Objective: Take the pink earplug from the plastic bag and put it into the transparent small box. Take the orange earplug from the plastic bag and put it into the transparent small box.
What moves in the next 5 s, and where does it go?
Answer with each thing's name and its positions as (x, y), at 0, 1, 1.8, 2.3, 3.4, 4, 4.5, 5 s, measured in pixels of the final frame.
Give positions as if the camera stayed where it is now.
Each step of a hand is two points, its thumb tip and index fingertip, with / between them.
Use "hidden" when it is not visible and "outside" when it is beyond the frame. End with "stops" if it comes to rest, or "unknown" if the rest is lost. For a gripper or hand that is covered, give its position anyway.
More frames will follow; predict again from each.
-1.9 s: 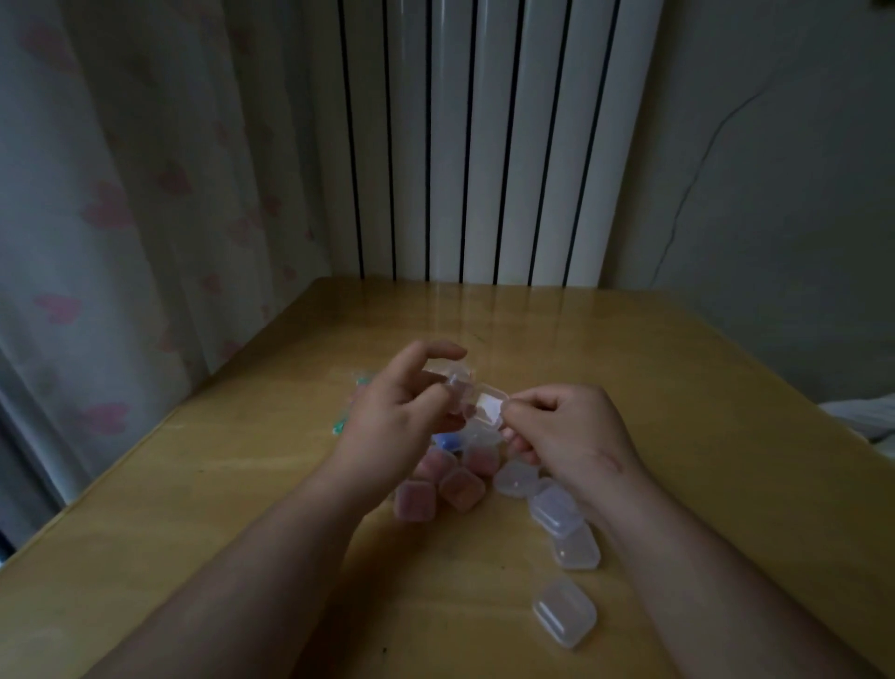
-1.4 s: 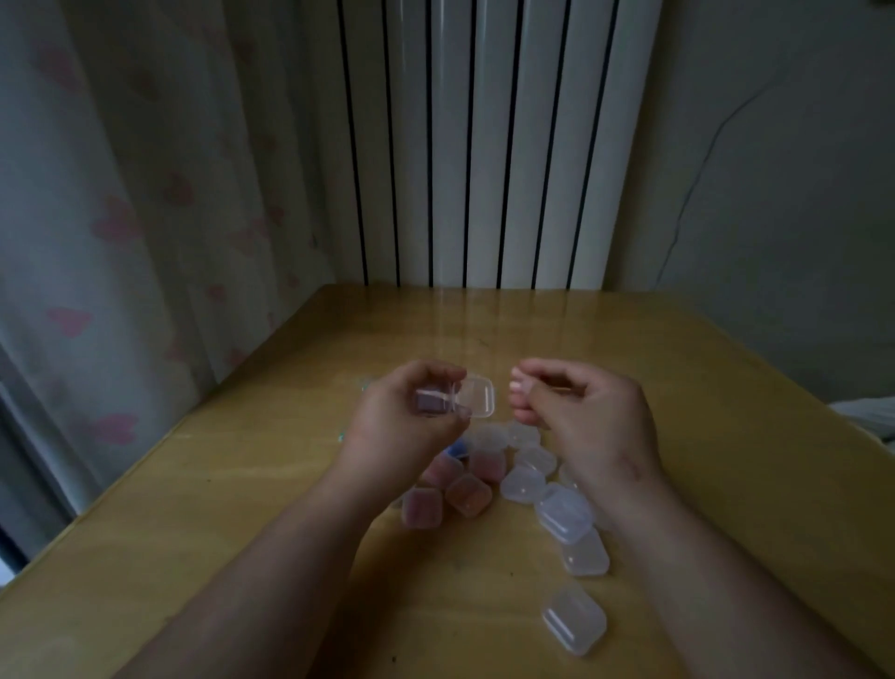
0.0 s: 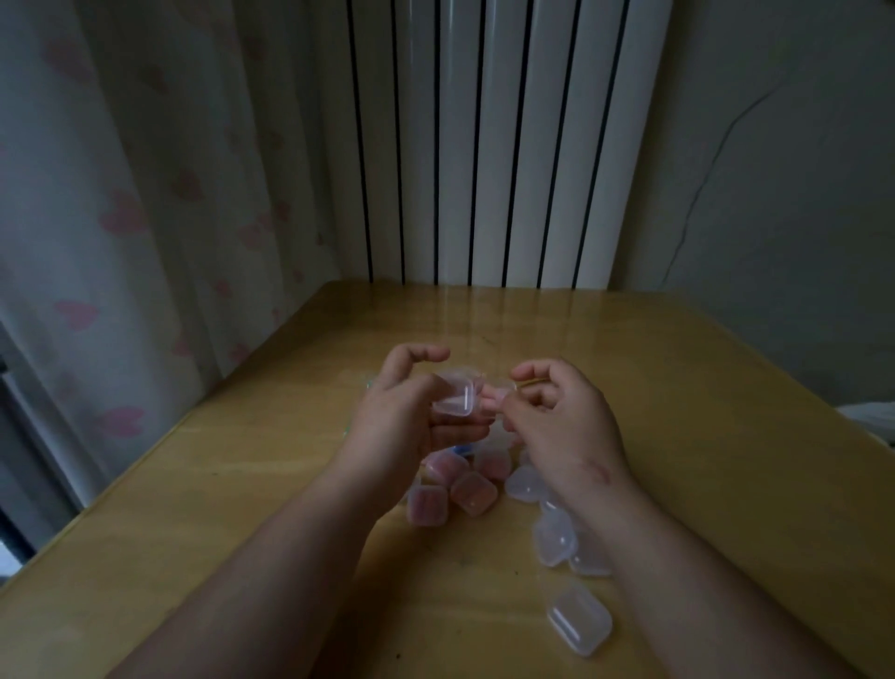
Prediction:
small transparent box: (456, 395) (464, 407) (453, 472) stops
pale pink earplugs: (454, 400) (461, 407) (450, 471) stops
clear plastic bag of earplugs: (364, 408) (364, 408) (424, 396) (415, 384) (405, 391) stops
left hand: (448, 385)/(451, 354) (452, 416)/(459, 394) (399, 393)/(395, 369) (402, 396)/(405, 395) (388, 403)/(401, 403) stops
right hand: (490, 385)/(507, 373) (506, 376)/(504, 376) (493, 392)/(474, 391) (441, 383)/(421, 386) (410, 407)/(412, 416) (415, 406)/(409, 408) (415, 407)/(407, 411) (415, 418)/(402, 418)

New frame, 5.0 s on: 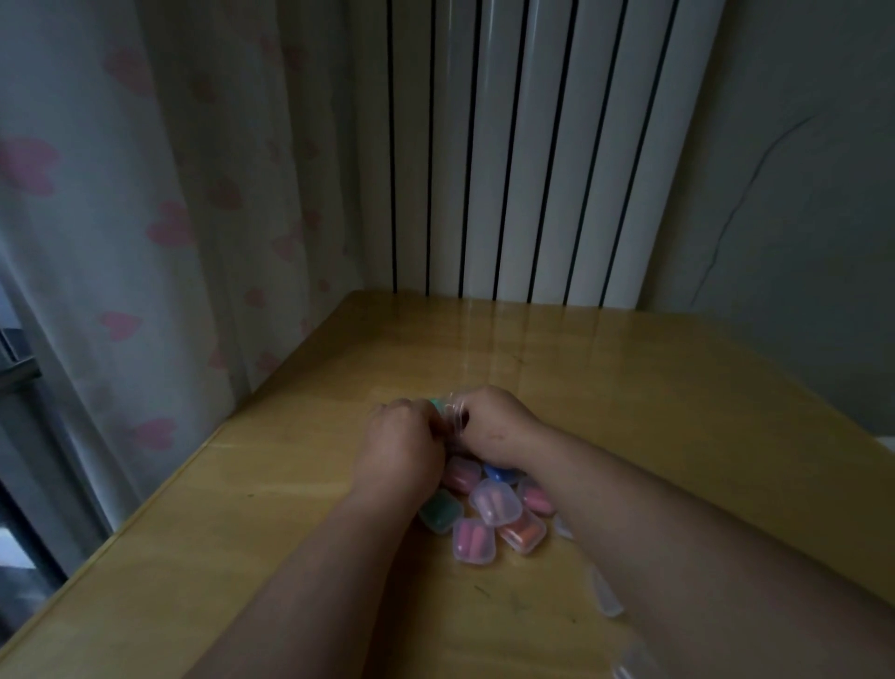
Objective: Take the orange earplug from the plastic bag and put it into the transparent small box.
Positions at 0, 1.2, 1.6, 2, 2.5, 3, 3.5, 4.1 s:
clear plastic bag of earplugs: (447, 414) (422, 427) stops
orange earplug: hidden (546, 422) (529, 419) (528, 427) (545, 431) (551, 434) (573, 425) (559, 435)
orange earplug: hidden (545, 400) (555, 413) (564, 439) (547, 449) (551, 448) (573, 444) (560, 448)
small transparent box: (612, 584) (612, 584) (612, 584) (612, 584) (612, 584) (612, 584) (612, 584) (516, 417)
left hand: (428, 423)/(443, 423) (509, 402)/(505, 398) (531, 429)/(524, 418) (524, 440)/(522, 424) (530, 432)/(527, 424) (541, 432)/(533, 438) (635, 631)/(628, 536) (519, 438)/(536, 394)
right hand: (453, 441)/(440, 442) (553, 398)/(550, 382) (549, 417)/(561, 382) (554, 439)/(569, 435) (553, 448)/(558, 415) (556, 438)/(554, 427) (578, 426)/(581, 425) (563, 433)/(558, 429)

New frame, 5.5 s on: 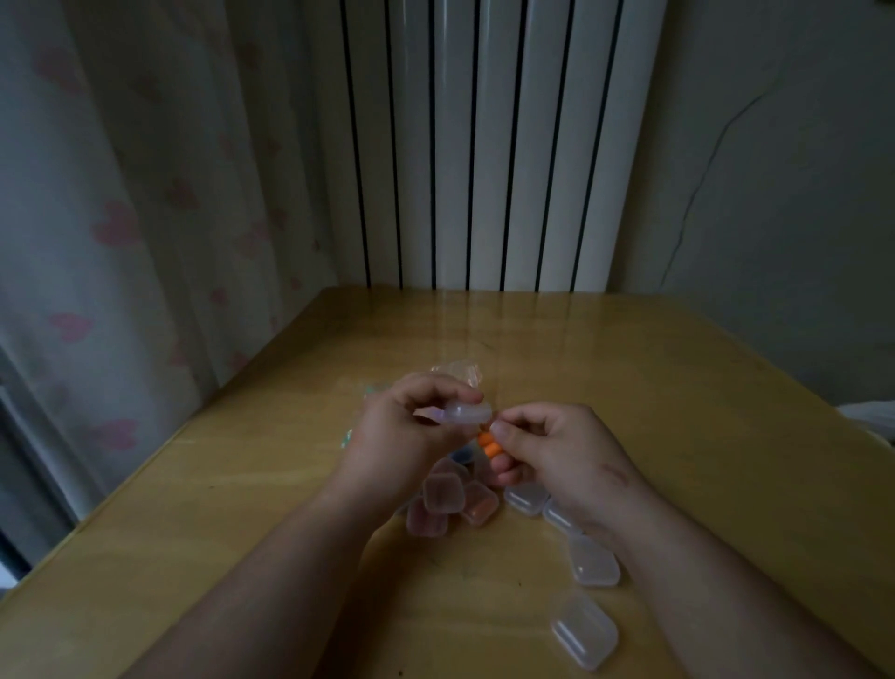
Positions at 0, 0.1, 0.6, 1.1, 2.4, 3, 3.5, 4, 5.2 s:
orange earplug: (485, 438) (486, 438) (491, 436) (492, 440) (491, 438) (496, 419) (506, 395) (477, 415) (496, 410)
orange earplug: (492, 449) (493, 449) (494, 443) (495, 447) (500, 446) (498, 433) (501, 407) (477, 428) (496, 417)
small transparent box: (467, 413) (470, 413) (477, 415) (478, 420) (462, 398) (466, 416) (464, 420) (445, 425) (494, 406)
left hand: (472, 427)/(480, 400) (473, 428)/(481, 400) (479, 430)/(475, 404) (482, 429)/(477, 393) (430, 375)/(449, 357) (458, 424)/(461, 405) (471, 448)/(465, 399) (472, 443)/(468, 383) (460, 408)/(484, 389)
right hand: (491, 426)/(481, 428) (488, 426)/(477, 429) (489, 419)/(482, 414) (485, 416)/(483, 417) (488, 425)/(482, 429) (493, 415)/(493, 410) (506, 401)/(501, 383) (481, 417)/(476, 408) (497, 401)/(503, 395)

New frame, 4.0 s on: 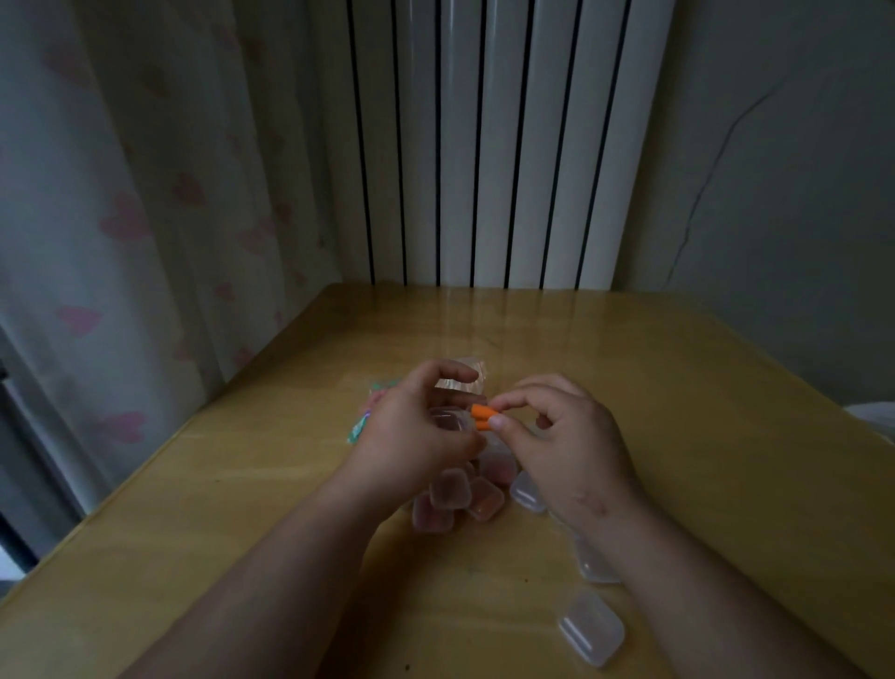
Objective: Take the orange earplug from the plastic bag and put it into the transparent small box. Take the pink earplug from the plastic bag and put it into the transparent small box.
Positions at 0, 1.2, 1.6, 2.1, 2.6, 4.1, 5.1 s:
clear plastic bag of earplugs: (378, 400) (378, 400) (378, 400) (378, 400) (426, 392) (408, 386) (406, 386)
orange earplug: (484, 412) (503, 407) (497, 403) (485, 450) (481, 458) stops
orange earplug: (484, 424) (503, 414) (496, 414) (485, 460) (480, 468) stops
small transparent box: (452, 421) (500, 402) (496, 406) (490, 447) (482, 462) stops
left hand: (478, 440)/(474, 380) (467, 405)/(491, 385) (479, 418)/(480, 375) (395, 389)/(418, 362) (371, 386)/(380, 367) (402, 378)/(397, 368) (409, 372)/(395, 363)
right hand: (488, 413)/(483, 404) (504, 398)/(510, 392) (493, 394)/(496, 394) (477, 439)/(491, 421) (489, 389)/(472, 386) (411, 377)/(417, 370) (405, 374)/(405, 364)

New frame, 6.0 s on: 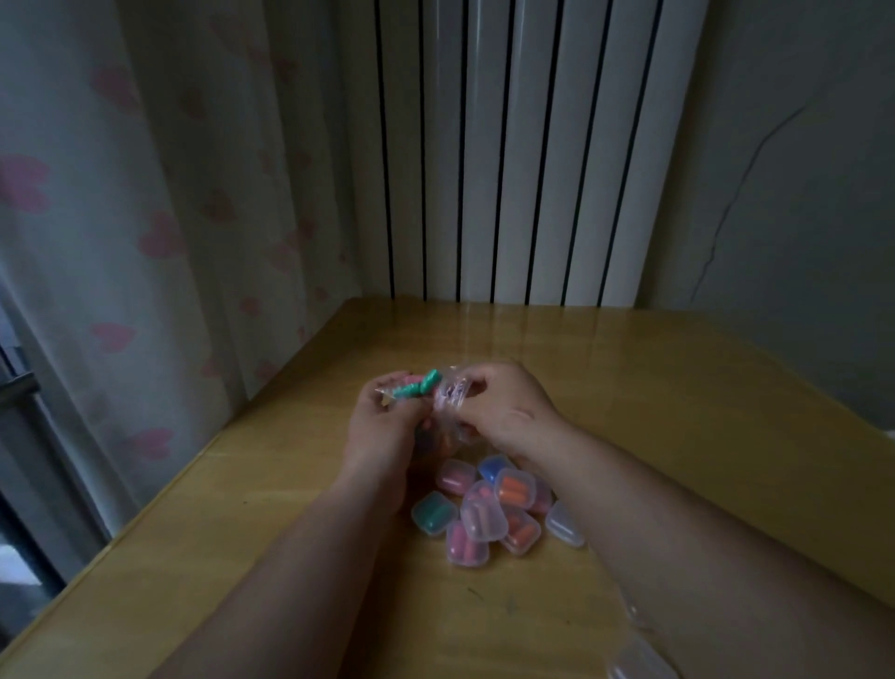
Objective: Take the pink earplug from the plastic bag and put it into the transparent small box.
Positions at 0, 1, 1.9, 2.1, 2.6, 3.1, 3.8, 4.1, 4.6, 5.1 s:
clear plastic bag of earplugs: (435, 409) (438, 410) (442, 425) stops
pink earplug: hidden hidden (548, 436) (537, 438) (528, 434) (511, 421) (540, 432) (550, 434) (576, 424) (574, 424)
pink earplug: hidden hidden (546, 415) (543, 417) (548, 418) (546, 437) (546, 450) (550, 449) (576, 438) (575, 439)
small transparent box: (640, 661) (640, 661) (640, 661) (640, 661) (640, 661) (640, 661) (640, 661) (640, 661) (640, 661) (622, 611)
left hand: (430, 403)/(416, 373) (419, 407)/(411, 376) (509, 423)/(517, 409) (535, 445)/(529, 434) (527, 436)/(523, 425) (510, 429)/(524, 401) (536, 436)/(526, 429) (532, 427)/(535, 417) (660, 642)/(663, 608) (610, 619)/(632, 577)
right hand: (436, 415)/(435, 394) (465, 404)/(466, 387) (544, 430)/(541, 414) (540, 431)/(535, 415) (541, 424)/(548, 417) (540, 445)/(551, 441) (540, 444)/(540, 416) (545, 434)/(555, 433) (572, 421)/(583, 426) (570, 420)/(583, 425)

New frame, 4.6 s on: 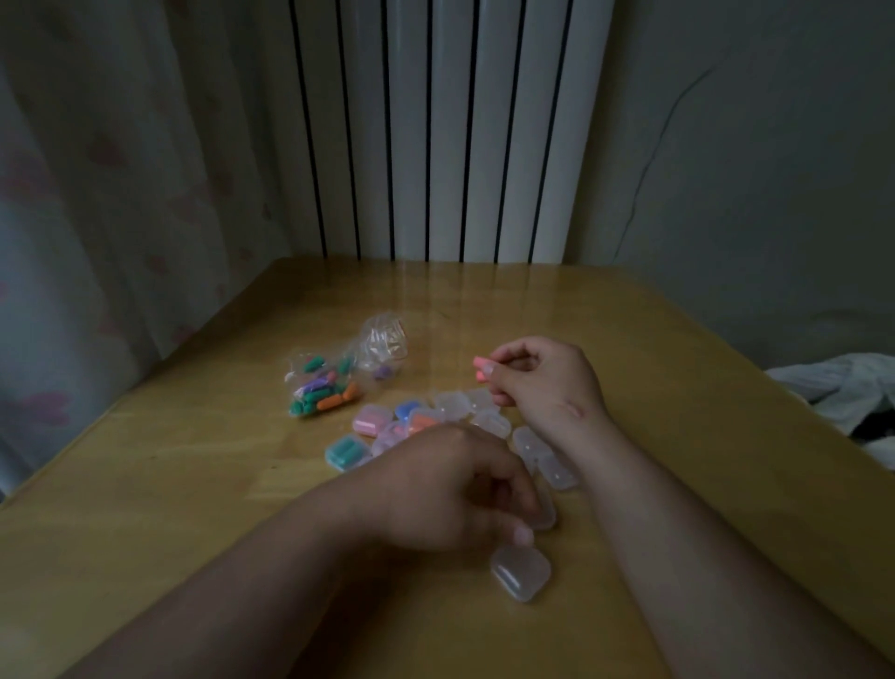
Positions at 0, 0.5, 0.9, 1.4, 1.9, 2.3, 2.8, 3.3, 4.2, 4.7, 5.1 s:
pink earplug: (481, 363) (477, 362) (460, 379) (449, 388) (441, 387) (436, 408) (442, 400) (440, 399) (441, 407) (440, 401) (447, 391)
pink earplug: (481, 375) (478, 376) (464, 391) (454, 400) (446, 398) (442, 418) (448, 406) hidden hidden (442, 408) (453, 401)
small transparent box: (520, 568) (506, 516) (408, 382) (421, 366) (423, 373) (409, 369) (428, 369) (423, 374) (426, 367) (422, 376) (411, 365)
left hand: (532, 536)/(539, 510) (494, 523)/(511, 485) (430, 407)/(425, 383) (421, 376)/(421, 321) (428, 391)/(436, 346) (426, 384)/(415, 352) (433, 385)/(422, 345) (434, 391)/(432, 342) (436, 380)/(427, 354) (437, 388)/(424, 366) (380, 355)/(410, 336)
right hand: (477, 360)/(487, 364) (474, 359)/(485, 362) (458, 377)/(463, 375) (455, 388)/(451, 383) (444, 379)/(434, 373) (440, 394)/(425, 399) (446, 384)/(428, 390) (438, 381)/(421, 389) (439, 390)/(421, 400) (434, 384)/(423, 405) (447, 381)/(434, 390)

